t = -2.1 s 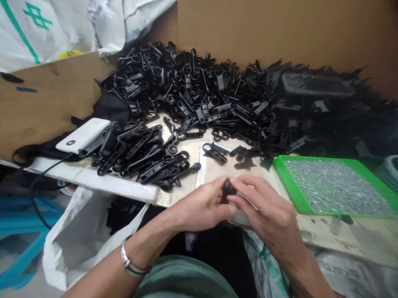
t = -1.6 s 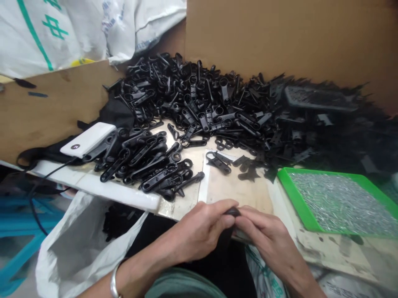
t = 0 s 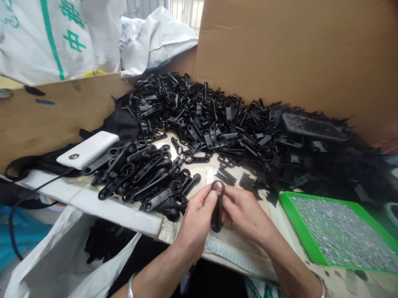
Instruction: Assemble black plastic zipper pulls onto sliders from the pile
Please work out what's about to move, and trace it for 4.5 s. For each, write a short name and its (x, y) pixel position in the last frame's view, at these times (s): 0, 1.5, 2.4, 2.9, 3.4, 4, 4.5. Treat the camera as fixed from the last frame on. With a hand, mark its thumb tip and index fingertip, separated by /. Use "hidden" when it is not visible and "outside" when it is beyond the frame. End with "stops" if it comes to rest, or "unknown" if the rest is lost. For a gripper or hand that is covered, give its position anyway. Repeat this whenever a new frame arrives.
black plastic ring-ended pull: (217, 208) (208, 234) hidden hidden (189, 200) hidden hidden
left hand: (221, 189)/(229, 189) (229, 235)/(221, 211) unknown
right hand: (221, 192)/(221, 205) (243, 229)/(240, 215) unknown

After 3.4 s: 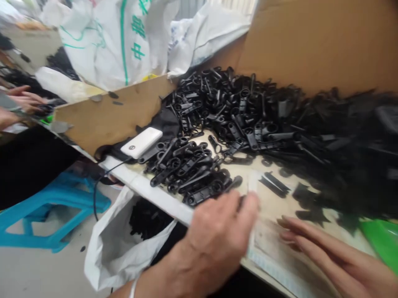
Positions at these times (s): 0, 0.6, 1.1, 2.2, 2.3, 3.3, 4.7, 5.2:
black plastic ring-ended pull: hidden hidden hidden (333, 274) (335, 274) (322, 256) (230, 202) (229, 202)
black plastic ring-ended pull: (238, 160) (238, 160) (238, 160) hidden hidden hidden hidden (231, 149)
small round black plastic insert: hidden hidden hidden (362, 268) (356, 266) (324, 234) hidden hidden
left hand: (243, 214)/(254, 194) (211, 161)/(214, 145) (223, 156)/(223, 155) (308, 263)/outside (313, 264)/(364, 293) (346, 292)/(347, 229) (256, 218)/(266, 202) (236, 193)/(244, 184)
right hand: (305, 243)/(288, 222) (302, 180)/(292, 177) (315, 196)/(311, 196) (376, 265)/(344, 244) (370, 267)/(339, 243) (331, 246)/(333, 227) (273, 184)/(261, 178) (244, 145)/(236, 143)

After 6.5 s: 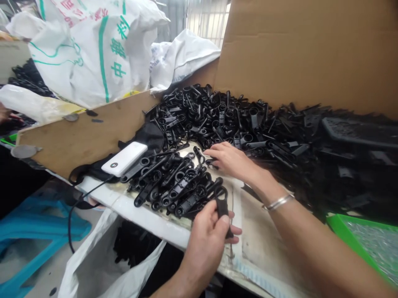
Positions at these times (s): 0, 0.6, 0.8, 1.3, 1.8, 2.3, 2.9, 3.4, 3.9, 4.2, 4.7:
black plastic ring-ended pull: (223, 211) (224, 212) (226, 215) (250, 231) (256, 234) (257, 235) (255, 234) (255, 235) (253, 234) stops
left hand: (231, 212)/(231, 207) (232, 218)/(232, 208) (239, 223)/(233, 210) (262, 231)/(254, 220) (270, 231)/(255, 217) (270, 230)/(257, 217) (269, 228)/(256, 217) (269, 229)/(255, 217) (272, 232)/(251, 216) (272, 230)/(249, 215) (270, 228)/(248, 214)
right hand: (211, 163)/(202, 157) (239, 173)/(235, 177) (248, 180)/(243, 181) (335, 222)/(319, 218) (298, 191)/(289, 190) (290, 182)/(286, 186) (301, 170)/(288, 164) (282, 182)/(280, 175) (288, 197)/(274, 191) (286, 193)/(274, 184) (305, 169)/(309, 162)

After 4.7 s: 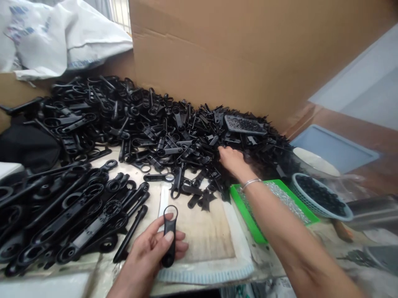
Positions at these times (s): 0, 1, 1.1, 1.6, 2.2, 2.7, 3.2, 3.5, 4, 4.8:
black plastic ring-ended pull: (169, 236) (168, 237) (168, 239) (169, 241) (166, 249) (173, 252) (175, 251) stops
small round black plastic insert: hidden hidden hidden (205, 223) (207, 242) (182, 233) (184, 233) (185, 233) (187, 237) (180, 244)
left hand: (176, 228)/(171, 216) (178, 228)/(168, 212) (179, 228)/(169, 212) (178, 233)/(172, 213) (175, 242)/(176, 218) (186, 257)/(192, 220) (183, 262)/(192, 220) (183, 250)/(192, 222) (188, 259)/(196, 227) (188, 255)/(194, 233)
right hand: (217, 158)/(219, 152) (205, 188)/(197, 183) (209, 182)/(202, 177) (210, 228)/(201, 217) (215, 244)/(202, 230) (186, 239)/(182, 228) (187, 241)/(185, 231) (189, 240)/(186, 230) (189, 241)/(188, 230) (188, 251)/(182, 239)

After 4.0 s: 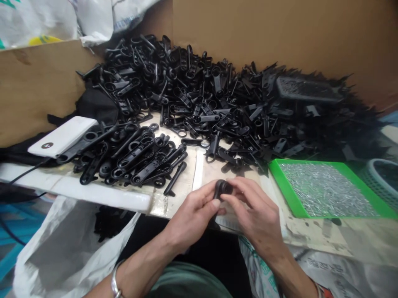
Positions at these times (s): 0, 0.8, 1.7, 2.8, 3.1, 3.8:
black plastic ring-ended pull: (213, 147) (213, 147) (213, 147) (225, 144) (231, 143) (220, 201)
small round black plastic insert: hidden hidden hidden (257, 171) (250, 174) (231, 185)
left hand: (228, 201)/(236, 180) (228, 198)/(232, 185) (186, 189)/(202, 170) (217, 153)/(214, 155) (251, 140)/(232, 151) (245, 207)/(253, 183)
right hand: (225, 191)/(226, 182) (225, 198)/(221, 187) (234, 176)/(227, 174) (261, 178)/(256, 167) unknown

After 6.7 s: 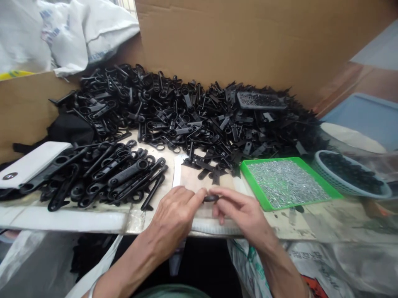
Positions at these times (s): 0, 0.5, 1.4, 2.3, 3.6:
black plastic ring-ended pull: (208, 198) (185, 206) (184, 207) (189, 199) hidden
small round black plastic insert: hidden (224, 162) (218, 201) (195, 188) hidden
left hand: (195, 201)/(206, 193) (196, 202)/(197, 184) (186, 193)/(193, 187) (195, 200)/(197, 178) (111, 172)/(121, 152)
right hand: (218, 195)/(209, 188) (225, 164)/(222, 159) (219, 204)/(212, 199) (199, 194)/(192, 184) (211, 133)/(206, 129)

